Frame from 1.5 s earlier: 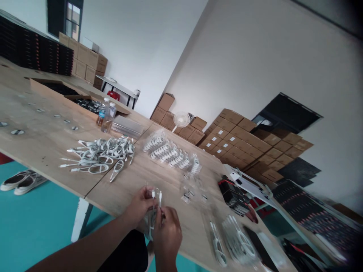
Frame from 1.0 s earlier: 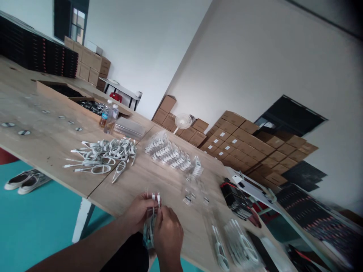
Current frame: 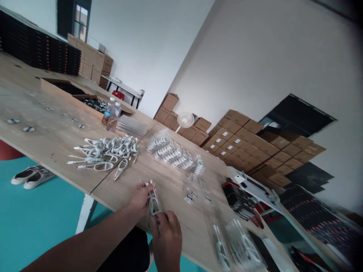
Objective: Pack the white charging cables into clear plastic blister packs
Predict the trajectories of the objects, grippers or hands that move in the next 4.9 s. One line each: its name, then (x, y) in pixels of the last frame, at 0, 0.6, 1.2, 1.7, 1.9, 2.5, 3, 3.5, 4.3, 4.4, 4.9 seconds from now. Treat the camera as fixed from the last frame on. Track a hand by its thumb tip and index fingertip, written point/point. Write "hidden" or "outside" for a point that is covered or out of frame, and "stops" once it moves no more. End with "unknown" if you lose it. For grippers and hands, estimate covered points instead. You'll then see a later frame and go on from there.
white coiled charging cable: (154, 207) (157, 208) (152, 224) (160, 220) (161, 222) (194, 228) (224, 245) (225, 247) (227, 250) stops
clear plastic blister pack: (153, 208) (156, 209) (151, 223) (159, 220) (160, 222) (195, 227) (223, 244) (224, 246) (226, 248) stops
white coiled charging cable: (121, 168) (121, 168) (121, 168) (121, 168) (121, 168) (121, 168) (121, 168) (115, 165) (170, 223) (171, 224) (174, 228)
left hand: (156, 183)/(152, 184) (158, 184)/(154, 185) (166, 197)/(159, 197) (166, 200)/(167, 194) (166, 202)/(166, 192) (159, 196)/(158, 186) (149, 198)/(154, 194) (124, 174)/(128, 168) (165, 218)/(164, 211) (166, 225)/(164, 218) (171, 234)/(171, 243)
right hand: (156, 218)/(154, 219) (156, 215)/(159, 213) (159, 210)/(159, 211) (166, 217)/(169, 208) (168, 218)/(170, 210) (189, 234)/(203, 225) (214, 246)/(220, 238) unknown

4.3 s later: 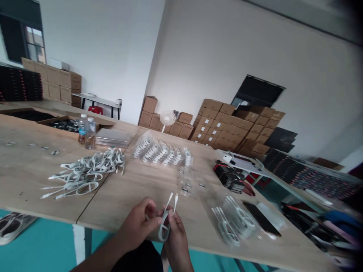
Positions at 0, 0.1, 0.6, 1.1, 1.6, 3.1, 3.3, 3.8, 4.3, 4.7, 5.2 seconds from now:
white coiled charging cable: (166, 221) (167, 222) (170, 225) (174, 223) (171, 212) (175, 206) (194, 193) (190, 193) (169, 230) (160, 228) (164, 231)
clear plastic blister pack: (185, 189) (185, 189) (185, 189) (185, 189) (185, 189) (185, 189) (185, 189) (188, 191) (156, 213) (153, 225) (155, 227)
left hand: (159, 218)/(157, 211) (162, 225)/(159, 219) (166, 232)/(170, 241) (163, 217)/(159, 235) (162, 210)/(157, 223) (160, 202)/(167, 213) (155, 198)/(158, 201) (156, 197)/(157, 197) (156, 196)/(154, 190) (156, 200)/(156, 206) (155, 202)/(156, 203)
right hand: (171, 210)/(164, 208) (173, 211)/(165, 208) (176, 213)/(170, 209) (190, 214)/(180, 209) (173, 214)/(167, 221) (177, 194)/(173, 195) (189, 186)/(188, 186) (187, 190)/(185, 195) (163, 211)/(163, 221) (157, 213)/(157, 221) (160, 216)/(160, 224)

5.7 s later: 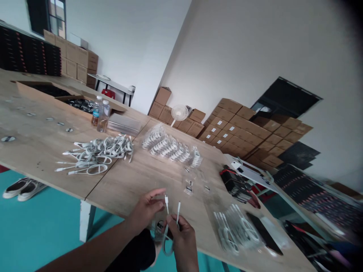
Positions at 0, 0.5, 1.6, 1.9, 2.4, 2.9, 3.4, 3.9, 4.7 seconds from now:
white coiled charging cable: (169, 229) (162, 222) (161, 217) (161, 218) (160, 223) (162, 213) (156, 224) (156, 229) (162, 227)
clear plastic blister pack: (160, 221) (158, 218) (160, 213) (160, 215) (160, 217) (161, 213) (155, 223) (155, 227) (160, 226)
left hand: (165, 202)/(166, 190) (165, 200)/(161, 199) (164, 192)/(159, 195) (167, 193)/(163, 192) (171, 199)/(166, 200) (163, 187)/(158, 188) (165, 196)/(159, 195) (167, 199)/(161, 199) (168, 205)/(167, 197)
right hand: (168, 213)/(166, 220) (160, 208)/(158, 216) (170, 207)/(167, 211) (171, 206)/(166, 214) (169, 208)/(166, 213) (170, 222)/(173, 212) (163, 222)/(163, 212) (158, 215)/(159, 208) (163, 226)/(162, 221)

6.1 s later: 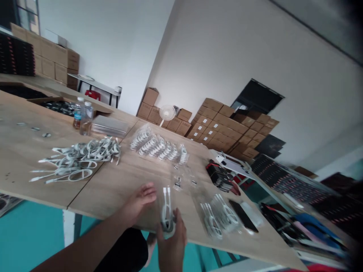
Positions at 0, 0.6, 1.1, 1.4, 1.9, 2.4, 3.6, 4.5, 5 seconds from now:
white coiled charging cable: (167, 212) (215, 219) stops
clear plastic blister pack: (167, 210) (215, 217) stops
white coiled charging cable: hidden hidden hidden (112, 145) (128, 151) (165, 209) (165, 215) (164, 215) (190, 196)
left hand: (155, 196)/(153, 185) (138, 198)/(145, 191) (133, 188)/(138, 181) (118, 152)/(122, 149) (128, 158)/(130, 159) (154, 223)/(160, 223) (155, 209)/(146, 225) (158, 213)/(148, 227) (151, 202)/(152, 198)
right hand: (164, 222)/(178, 209) (215, 227)/(219, 222) unknown

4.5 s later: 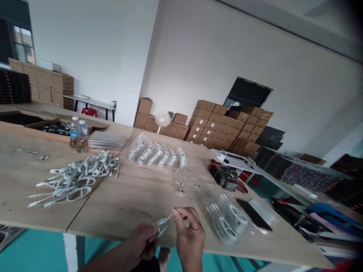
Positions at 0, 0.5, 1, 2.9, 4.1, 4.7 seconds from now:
white coiled charging cable: (164, 224) (192, 200) (195, 183) (150, 239) (158, 224) (158, 227)
clear plastic blister pack: (196, 184) (196, 184) (197, 182) (143, 233) (153, 220) (153, 223)
left hand: (159, 222)/(150, 239) (152, 212)/(153, 207) (145, 204)/(146, 208) (145, 216)/(146, 204) (157, 204)/(155, 201) (158, 207)/(157, 201)
right hand: (176, 209)/(177, 211) (189, 191)/(187, 193) (191, 180)/(193, 180) (147, 226)/(146, 233) (160, 217)/(161, 218) (165, 215)/(162, 221)

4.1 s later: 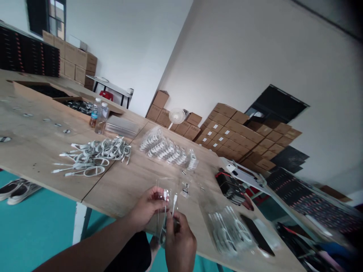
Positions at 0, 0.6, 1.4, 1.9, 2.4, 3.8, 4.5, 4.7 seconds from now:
white coiled charging cable: (167, 220) (166, 224) (157, 215) (154, 214) (150, 216) (153, 216) (232, 233) (236, 234)
clear plastic blister pack: (162, 215) (162, 218) (157, 215) (154, 214) (150, 216) (153, 216) (231, 232) (235, 233)
left hand: (170, 202)/(166, 197) (171, 205)/(169, 199) (162, 188)/(155, 190) (161, 188)/(155, 191) (160, 191)/(153, 192) (159, 197)/(157, 190) (148, 194)/(149, 185) (147, 197)/(151, 191)
right hand: (170, 214)/(169, 215) (174, 213)/(169, 218) (161, 223)/(165, 215) (157, 228)/(158, 212) (150, 224)/(151, 216) (160, 218)/(170, 205) (227, 242)/(235, 235) (233, 243)/(235, 237)

